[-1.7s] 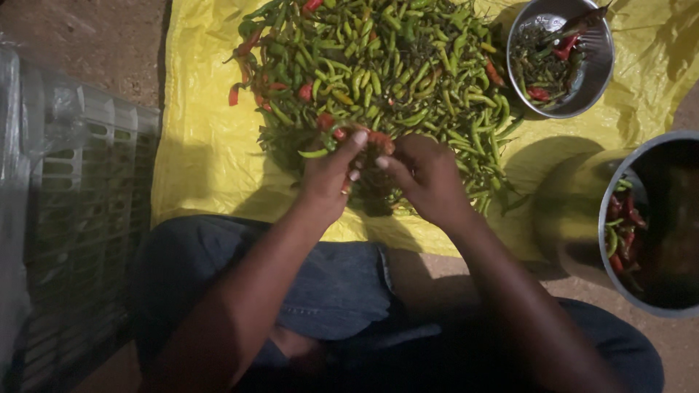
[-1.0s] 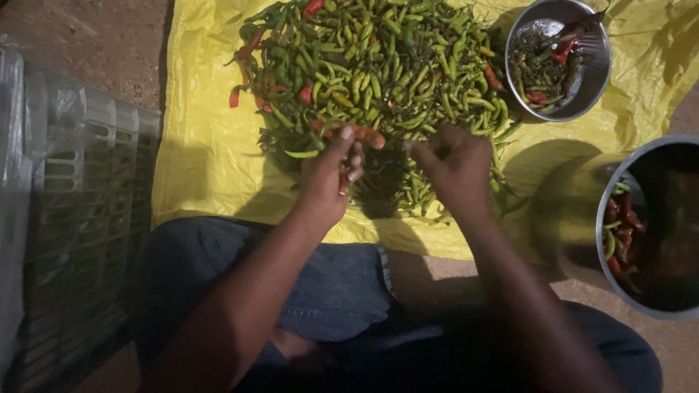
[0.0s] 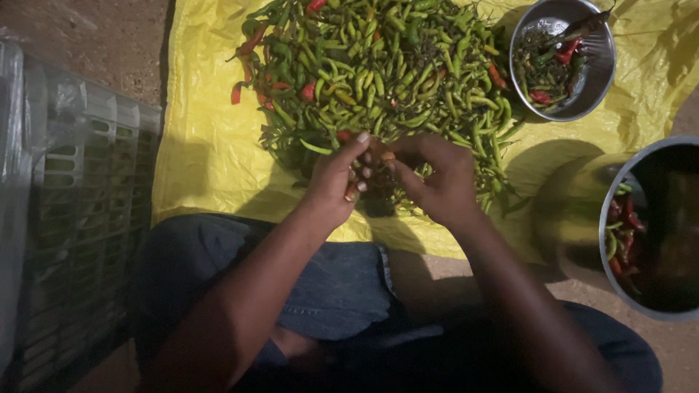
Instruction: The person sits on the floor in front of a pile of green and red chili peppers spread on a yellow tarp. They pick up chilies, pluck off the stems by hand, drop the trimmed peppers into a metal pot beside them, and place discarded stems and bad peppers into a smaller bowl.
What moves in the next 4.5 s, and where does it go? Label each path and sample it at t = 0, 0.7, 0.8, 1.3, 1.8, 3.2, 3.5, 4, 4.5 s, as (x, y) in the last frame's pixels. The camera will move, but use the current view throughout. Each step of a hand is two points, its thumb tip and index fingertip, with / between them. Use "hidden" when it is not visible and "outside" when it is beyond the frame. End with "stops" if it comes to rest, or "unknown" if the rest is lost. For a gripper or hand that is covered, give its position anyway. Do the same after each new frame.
left hand: (363, 136)/(366, 150) (363, 136)/(367, 146) (359, 134)/(364, 142) (365, 139)/(367, 140) (369, 140)/(376, 142) (373, 144)/(375, 143) (368, 142)/(373, 142) (359, 133)/(372, 143) (368, 138)/(383, 150)
right hand: (393, 164)/(393, 147) (412, 143)/(407, 138) (404, 151)/(405, 143) (398, 151)/(401, 139) (413, 146)/(410, 146) (409, 156)/(408, 161) (409, 158)/(408, 159) (420, 141)/(414, 149) (438, 126)/(448, 117)

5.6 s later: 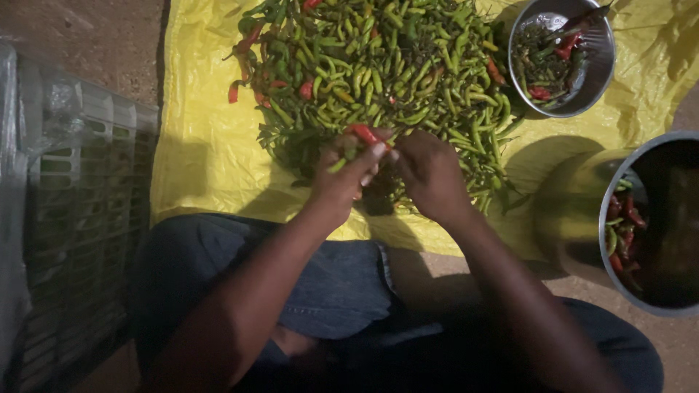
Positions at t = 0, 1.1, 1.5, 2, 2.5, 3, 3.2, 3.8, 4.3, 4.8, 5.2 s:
handful of red and green chilies: (359, 144) (363, 149) (374, 155) hidden hidden hidden hidden hidden hidden hidden hidden
plump dark green chili: hidden hidden hidden hidden hidden hidden outside (382, 161) (385, 155) (388, 149) (393, 142)
left hand: (377, 146)/(385, 136) (379, 155)/(392, 143) (392, 181)/(396, 120) (338, 111)/(340, 103) (254, 50)/(256, 38) unknown
right hand: (394, 157)/(399, 157) (361, 182)/(366, 138) (371, 179)/(371, 145) (625, 145)/(645, 123) (624, 134)/(656, 117) (576, 141)/(599, 122) (571, 140)/(595, 122) (410, 166)/(417, 135) (401, 153)/(400, 143) (408, 149)/(407, 145) (409, 138)/(412, 144)

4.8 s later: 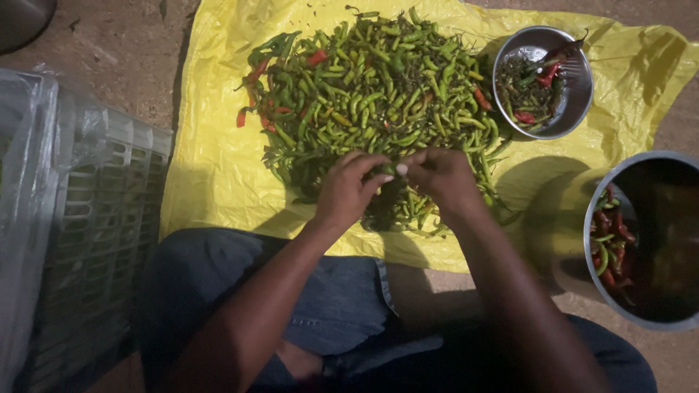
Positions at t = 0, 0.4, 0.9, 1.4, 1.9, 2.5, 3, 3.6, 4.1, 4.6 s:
plump dark green chili: (386, 170) (390, 163) (386, 164) (365, 155) (364, 146) hidden hidden hidden hidden hidden
small green chili: hidden hidden hidden hidden hidden hidden (373, 168) (393, 170) (367, 143) hidden
left hand: (389, 177)/(385, 158) (390, 172)/(382, 157) (387, 170)/(379, 161) (373, 150)/(376, 148) (385, 160)/(378, 154) (390, 174)/(385, 153) (386, 181)/(382, 159) (398, 182)/(383, 175) (376, 155)/(375, 154) (369, 151)/(377, 147)
right hand: (404, 170)/(404, 166) (405, 160)/(408, 165) (414, 156)/(420, 158) (393, 171)/(393, 157) (385, 184)/(389, 162) (387, 178)/(391, 170) (392, 168)/(392, 170) (405, 172)/(407, 176) (420, 166)/(430, 135) (419, 177)/(420, 156)

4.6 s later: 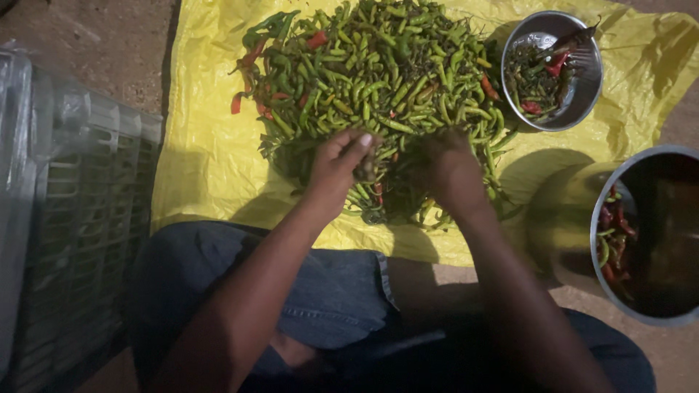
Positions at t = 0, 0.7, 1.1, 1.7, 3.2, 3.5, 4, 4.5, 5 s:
thin green chili: hidden (388, 153) (389, 168) (350, 164) hidden hidden hidden hidden hidden
long light green chili: hidden hidden hidden hidden (362, 150) (352, 145) (338, 156) (359, 146) (356, 142)
short green chili: hidden hidden hidden hidden hidden hidden hidden (407, 146) (383, 149)
left hand: (370, 140)/(377, 136) (387, 158)/(390, 146) (393, 162)/(384, 155) (348, 139)/(355, 111) (382, 150)/(393, 149) (374, 145)/(386, 137) (327, 125)/(349, 138) (387, 160)/(392, 154) (386, 160)/(388, 159)
right hand: (420, 168)/(421, 146) (404, 163)/(404, 155) (409, 157)/(411, 157) (416, 157)/(406, 131) (401, 162)/(401, 171) (413, 155)/(429, 161) (439, 155)/(446, 152) (410, 160)/(410, 157) (395, 170)/(394, 168)

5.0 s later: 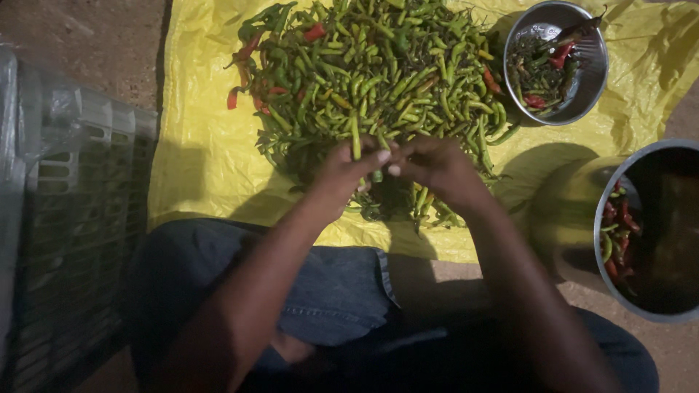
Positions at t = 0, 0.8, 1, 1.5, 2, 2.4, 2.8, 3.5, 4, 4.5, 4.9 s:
long light green chili: (355, 138) (363, 132) (367, 142) (354, 145) (354, 137) (371, 148) (374, 151) (381, 155) (373, 145) (384, 161) (344, 133)
olive green chili: hidden hidden hidden hidden hidden hidden (390, 165) (403, 170) hidden hidden hidden
left hand: (386, 156)/(387, 154) (386, 155)/(387, 140) (394, 159)/(399, 152) (349, 133)/(360, 141) (386, 159)/(380, 155) (398, 172)/(397, 161) (400, 175)/(391, 169) (404, 180)/(409, 180) (393, 164)/(392, 178) (397, 176)/(391, 194) (361, 133)/(379, 142)
right hand: (395, 166)/(394, 164) (412, 162)/(411, 171) (402, 162)/(405, 177) (410, 169)/(412, 154) (403, 176)/(404, 166) (408, 167)/(408, 161) (406, 158)/(409, 153) (422, 146)/(425, 157) (414, 150)/(413, 123) (426, 140)/(429, 141) (395, 180)/(389, 168)

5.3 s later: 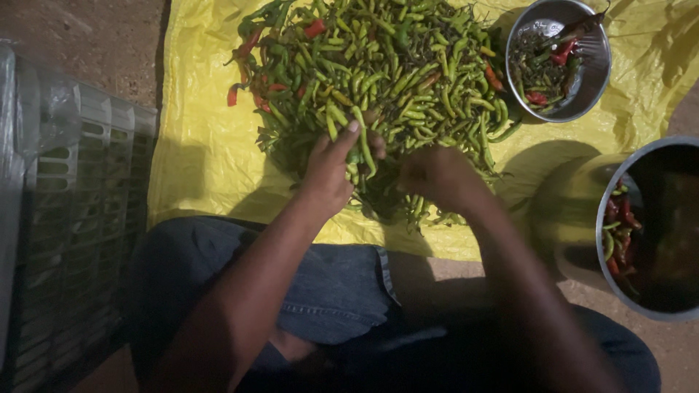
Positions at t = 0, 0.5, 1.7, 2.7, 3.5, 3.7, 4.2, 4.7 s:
long light green chili: (332, 127) (335, 132) (371, 146) (349, 138) (362, 141) (362, 143) (344, 137) (364, 142)
curved light green chili: hidden hidden hidden (415, 163) (379, 185) (375, 182) (376, 175) (382, 192)
left hand: (354, 123)/(371, 118) (370, 132)/(370, 135) (401, 177)/(399, 164) (385, 153)/(384, 150) (393, 164)/(398, 171) (388, 164)/(387, 174) (381, 152)/(377, 164) (390, 171)/(385, 160)
right hand: (400, 187)/(403, 182) (369, 208)/(372, 202) (416, 152)/(421, 165) (423, 154)/(424, 162) (403, 157)/(403, 159) (407, 153)/(409, 154) (417, 174)/(427, 167) (407, 171)/(408, 163)

